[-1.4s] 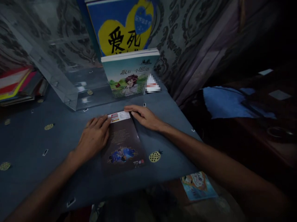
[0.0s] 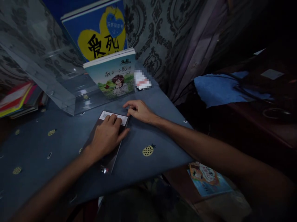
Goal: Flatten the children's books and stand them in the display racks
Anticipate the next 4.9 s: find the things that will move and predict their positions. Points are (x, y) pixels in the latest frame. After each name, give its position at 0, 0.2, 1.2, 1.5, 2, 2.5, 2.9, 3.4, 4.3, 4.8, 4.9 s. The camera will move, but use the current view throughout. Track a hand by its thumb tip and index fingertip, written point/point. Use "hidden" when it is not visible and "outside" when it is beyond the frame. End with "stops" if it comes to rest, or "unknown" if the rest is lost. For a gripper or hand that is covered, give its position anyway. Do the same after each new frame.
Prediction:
dark paperback with gold title and brown back cover: (108, 139) (106, 139) (103, 137) (102, 137) (102, 136) (103, 135) (101, 137) (100, 131) (100, 127) stops
left hand: (124, 127)/(119, 124) (125, 127)/(120, 126) (120, 127)/(119, 129) (119, 126)/(119, 128) (119, 126)/(119, 128) (121, 128)/(119, 127) (103, 163)/(112, 136) (112, 152)/(112, 133) (112, 144)/(115, 138) stops
right hand: (129, 111)/(122, 109) (132, 111)/(124, 109) (131, 113)/(122, 108) (131, 113)/(122, 108) (131, 110)/(123, 106) (128, 116)/(121, 114) (122, 122)/(117, 120) (113, 111)/(108, 110) (118, 131)/(112, 132) stops

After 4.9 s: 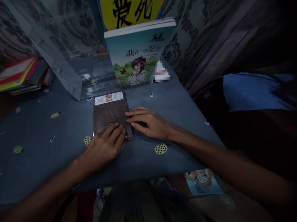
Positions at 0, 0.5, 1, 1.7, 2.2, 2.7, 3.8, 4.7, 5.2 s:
left hand: (124, 138)/(127, 132) (121, 137)/(126, 131) (124, 140)/(125, 132) (121, 102)/(125, 97) (119, 121)/(128, 116) (110, 146)/(125, 142) (93, 145)/(105, 140) (104, 112)/(106, 102) (117, 150)/(126, 145)
right hand: (131, 123)/(124, 124) (130, 126)/(125, 124) (127, 139)/(123, 122) (128, 142)/(122, 122) (131, 118)/(125, 118) (130, 124)/(125, 121) (128, 156)/(116, 146) (115, 109)/(111, 98) (115, 109)/(112, 98)

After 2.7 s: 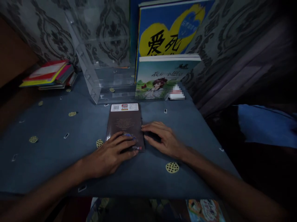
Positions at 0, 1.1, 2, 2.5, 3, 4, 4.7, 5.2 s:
dark paperback with gold title and brown back cover: (125, 126) (124, 126) (125, 125) (125, 125) (125, 125) (125, 125) (120, 130) (122, 127)
left hand: (122, 153)/(138, 152) (106, 149)/(118, 146) (119, 119)/(121, 109) (128, 159)/(138, 155) (124, 156)/(136, 151) (124, 152)/(131, 141) (106, 141)/(117, 137) (138, 134)/(135, 132)
right hand: (145, 135)/(140, 132) (139, 168)/(128, 155) (130, 117)/(127, 107) (129, 117)/(127, 107) (130, 117)/(129, 106) (136, 122)/(134, 111) (150, 121)/(144, 119) (153, 120)/(146, 118)

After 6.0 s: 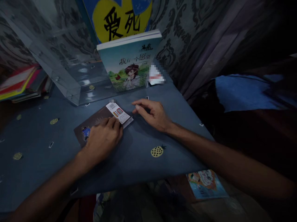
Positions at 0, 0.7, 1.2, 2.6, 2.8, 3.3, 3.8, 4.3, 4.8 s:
dark paperback with gold title and brown back cover: (104, 125) (104, 128) (110, 121) (110, 117) (110, 117) (112, 126) (121, 153) (114, 160) (107, 105)
left hand: (120, 126)/(117, 125) (104, 124)/(104, 118) (100, 125)/(96, 123) (121, 136)/(122, 131) (118, 137)/(119, 130) (104, 146)/(102, 128) (109, 183)/(106, 158) (94, 209)/(97, 160) (84, 110)/(100, 115)
right hand: (135, 107)/(130, 106) (131, 120)/(125, 119) (122, 110)/(117, 109) (134, 129)/(124, 131) (137, 139)/(125, 137) (138, 160)/(126, 149) (150, 186)/(137, 185) (156, 189)/(138, 186) (123, 108)/(124, 107)

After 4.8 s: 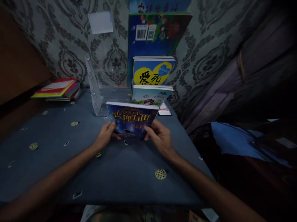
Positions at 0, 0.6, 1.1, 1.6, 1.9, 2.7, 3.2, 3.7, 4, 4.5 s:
dark paperback with gold title and brown back cover: (131, 121) (132, 124) (145, 110) (155, 91) (153, 91) (147, 97) (147, 99) (149, 99) stops
left hand: (117, 120)/(120, 127) (128, 129)/(123, 132) (136, 113)/(133, 112) (143, 94)/(139, 92) (141, 94)/(138, 94) (135, 99)/(130, 99) (135, 100)/(129, 102) (135, 101)/(130, 102) (135, 100)/(131, 100) (135, 99)/(132, 99)
right hand: (143, 126)/(142, 126) (146, 131)/(147, 136) (155, 116)/(155, 118) (161, 98)/(160, 96) (160, 99)/(161, 103) (157, 104)/(157, 103) (159, 103)/(161, 96) (159, 104)/(159, 96) (157, 101)/(162, 90) (155, 100)/(161, 90)

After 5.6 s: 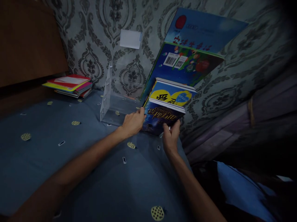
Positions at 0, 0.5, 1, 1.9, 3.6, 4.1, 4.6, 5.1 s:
left hand: (145, 116)/(142, 114) (145, 114)/(146, 101) (142, 114)/(146, 101) (142, 113)/(147, 101) (80, 91)/(82, 89) (69, 93)/(70, 83) unknown
right hand: (164, 123)/(172, 115) (166, 121)/(178, 109) (165, 122)/(179, 110) (165, 123)/(179, 110) (118, 187)/(99, 186) (114, 159)/(103, 159) stops

